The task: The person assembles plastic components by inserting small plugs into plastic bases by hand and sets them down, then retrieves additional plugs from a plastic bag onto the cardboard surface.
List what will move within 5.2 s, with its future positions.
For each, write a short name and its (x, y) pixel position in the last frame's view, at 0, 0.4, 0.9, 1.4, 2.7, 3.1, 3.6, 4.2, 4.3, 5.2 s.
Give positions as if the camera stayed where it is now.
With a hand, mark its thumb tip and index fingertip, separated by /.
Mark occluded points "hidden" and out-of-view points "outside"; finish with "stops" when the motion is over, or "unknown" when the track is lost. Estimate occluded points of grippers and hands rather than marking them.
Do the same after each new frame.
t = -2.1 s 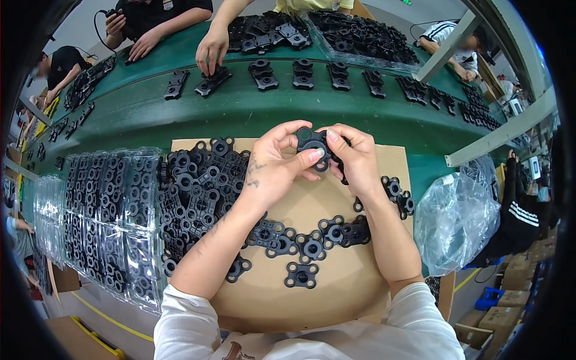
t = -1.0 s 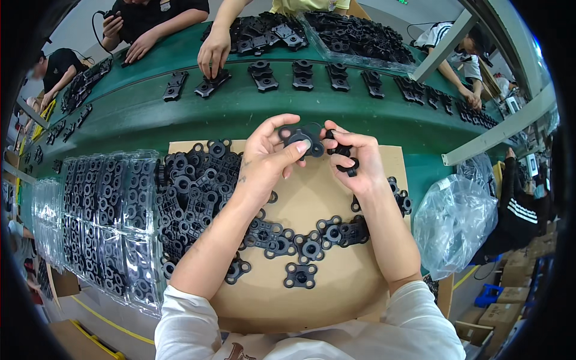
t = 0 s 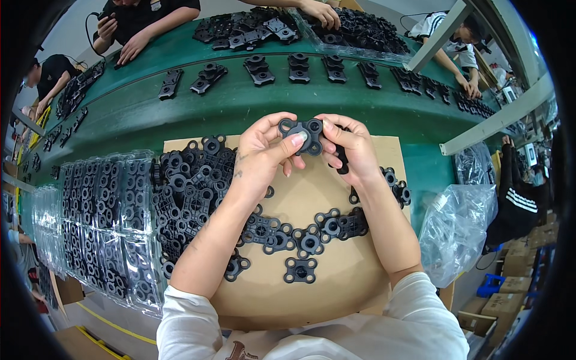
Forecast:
black four-lobed plastic base: (301, 137) (299, 138) (299, 137) (302, 138) (304, 143) (303, 137) (287, 132) (284, 124) (280, 127) (288, 143)
handful of small black plugs: (341, 155) (333, 161) (334, 150) (340, 138) hidden (354, 152) hidden hidden hidden hidden
clear plastic bag: (455, 230) (455, 230) (455, 230) (455, 230) (455, 230) (455, 230) (458, 241) (469, 269) (459, 275) (419, 303)
right hand: (326, 121)/(313, 119) (320, 125)/(310, 127) (330, 114)/(318, 116) (324, 124)/(317, 114) (319, 123)/(309, 127) (353, 112)/(336, 112) (458, 271)/(474, 265) (462, 292)/(458, 297) (454, 296)/(449, 301) (444, 278)/(443, 273)

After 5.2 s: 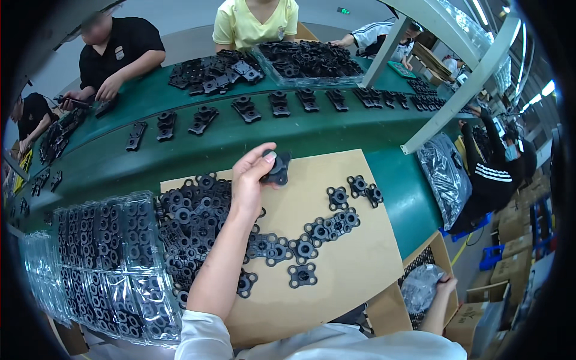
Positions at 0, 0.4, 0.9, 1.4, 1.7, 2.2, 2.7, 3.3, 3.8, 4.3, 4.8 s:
black four-lobed plastic base: (275, 167) (272, 160) (275, 146) (278, 146) (273, 141) (279, 147) (279, 146) (293, 134) (278, 150) (314, 130) (339, 120)
handful of small black plugs: hidden (392, 144) (297, 139) (296, 146) (295, 146) (298, 153) (306, 142) (317, 140) (301, 156) (335, 128) (356, 110)
clear plastic bag: (421, 286) (437, 267) stops
left hand: (273, 159)/(273, 146) (273, 157)/(272, 142) (266, 158)/(255, 139) (267, 158)/(256, 138) (264, 153)/(254, 135) (269, 157)/(261, 139) (270, 154)/(268, 143) (264, 147)/(245, 125) (273, 158)/(262, 147) (242, 207)/(228, 181) (248, 209)/(239, 179)
right hand: (439, 259)/(436, 256) (396, 134)/(396, 127) (293, 120)/(283, 121) (295, 123)/(283, 129) (288, 125)/(279, 130) (285, 136)/(280, 143) (287, 135)/(283, 146) (296, 124)/(290, 129) (286, 135)/(280, 139) (319, 116)/(318, 118) (361, 97)/(351, 93)

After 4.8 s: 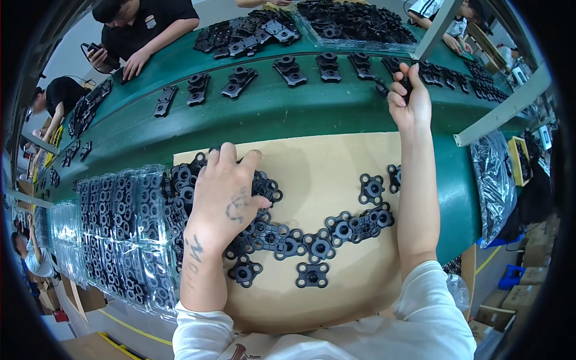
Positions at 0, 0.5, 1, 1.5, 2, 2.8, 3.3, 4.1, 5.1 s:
black four-lobed plastic base: hidden (223, 155) (263, 129) (298, 124) (277, 133) (280, 134) (282, 134) (283, 141) (286, 140)
handful of small black plugs: (405, 85) (320, 128) (320, 129) (336, 136) (321, 133) (318, 148) (320, 138) (325, 143) (326, 147)
left hand: (256, 196)/(249, 160) (253, 195)/(256, 173) (255, 143)/(253, 124) (282, 141)/(283, 115) (267, 130)/(268, 107) (283, 135)/(269, 111) (285, 138)/(272, 110) (285, 148)/(276, 111) (287, 146)/(277, 116)
right hand: (412, 69)/(400, 62) (308, 104)/(293, 108) (308, 100)/(291, 110) (310, 102)/(294, 107) (311, 106)/(293, 99) (299, 117)/(287, 119) (310, 103)/(291, 107) (312, 108)/(294, 108) (305, 117)/(292, 123)

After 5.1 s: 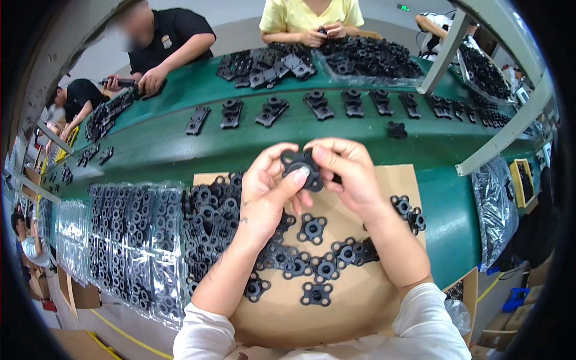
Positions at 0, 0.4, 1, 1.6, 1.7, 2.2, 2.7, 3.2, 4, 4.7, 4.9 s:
black four-lobed plastic base: (301, 170) (292, 168) (285, 164) (297, 162) (296, 163) (299, 167) (299, 166) (301, 163) (303, 158) (310, 159) (304, 160)
handful of small black plugs: (336, 177) (331, 165) (332, 159) (325, 174) (332, 175) stops
left hand: (302, 175)/(295, 149) (291, 163)/(284, 139) (285, 168)/(283, 146) (291, 170)/(289, 147) (291, 170)/(289, 149) (296, 167)/(295, 144) (294, 168)/(294, 149) (294, 168)/(291, 144) (294, 167)/(289, 139) (300, 165)/(298, 142) (296, 167)/(295, 143)
right hand: (319, 151)/(308, 156) (324, 131)/(314, 134) (337, 129)/(320, 132) (320, 144)/(308, 143) (319, 147)/(307, 146) (322, 138)/(310, 147) (309, 147)/(302, 161) (324, 140)/(310, 144) (323, 137)/(310, 146) (324, 135)/(320, 150) (320, 139)/(316, 151)

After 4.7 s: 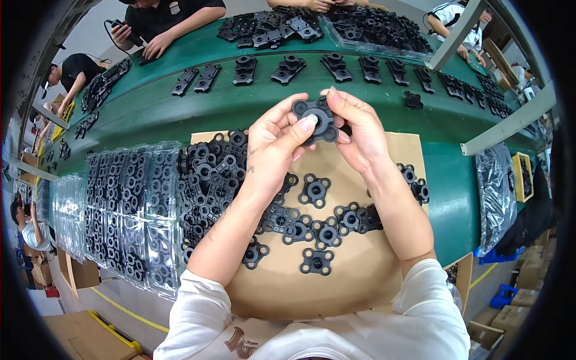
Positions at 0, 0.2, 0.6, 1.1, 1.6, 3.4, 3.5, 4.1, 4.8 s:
black four-lobed plastic base: (315, 121) (309, 123) (351, 120) (347, 103) stops
handful of small black plugs: (342, 132) (342, 132) (369, 146) (394, 160) (413, 171) hidden hidden hidden hidden
clear plastic bag: (453, 301) (453, 301) (453, 301) (453, 301) (453, 301) (514, 275) (516, 272) (507, 184) (508, 149)
black four-lobed plastic base: (421, 191) (421, 191) (421, 191) (420, 203) (381, 200) stops
black four-lobed plastic base: (408, 175) (408, 175) (406, 176) (404, 176) (375, 171) stops
left hand: (307, 121)/(306, 99) (303, 123)/(301, 100) (315, 122)/(281, 81) (349, 168)/(351, 135) (344, 152)/(353, 144) (487, 250)/(470, 210) (484, 239)/(465, 200) (459, 219)/(458, 195) (466, 199)/(461, 166)
right hand: (334, 92)/(328, 107) (329, 95)/(324, 108) (380, 118)/(374, 117) (408, 180)/(412, 171) (434, 146)/(405, 145) unknown

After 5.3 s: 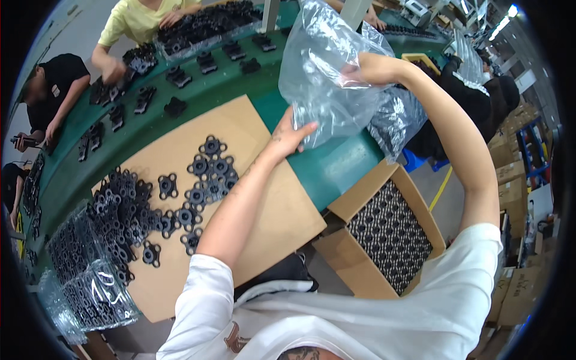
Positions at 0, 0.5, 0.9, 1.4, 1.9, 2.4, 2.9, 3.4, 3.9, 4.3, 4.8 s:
clear plastic bag: (331, 79) (314, 94) (327, 98) (344, 103) (341, 113) (337, 115) (346, 103) (349, 112) (341, 118) (355, 106) (362, 101)
left hand: (315, 127)/(303, 107) (296, 135)/(289, 120) (269, 121)/(263, 106) (281, 92)/(283, 96) (274, 101)/(276, 100) (269, 104)/(270, 104) (276, 80)/(279, 81) (278, 89)/(280, 86) (271, 96)/(274, 93) (299, 109)/(295, 112) (317, 94)/(313, 99)
right hand: (357, 85)/(365, 85) (298, 95)/(302, 103) (290, 109)/(299, 121) (302, 112)/(302, 116) (300, 127)/(303, 122) (297, 132)/(301, 130) (320, 105)/(321, 95) (313, 108)/(318, 108) (300, 121)/(304, 117) (319, 98)/(316, 103) (327, 92)/(316, 95)

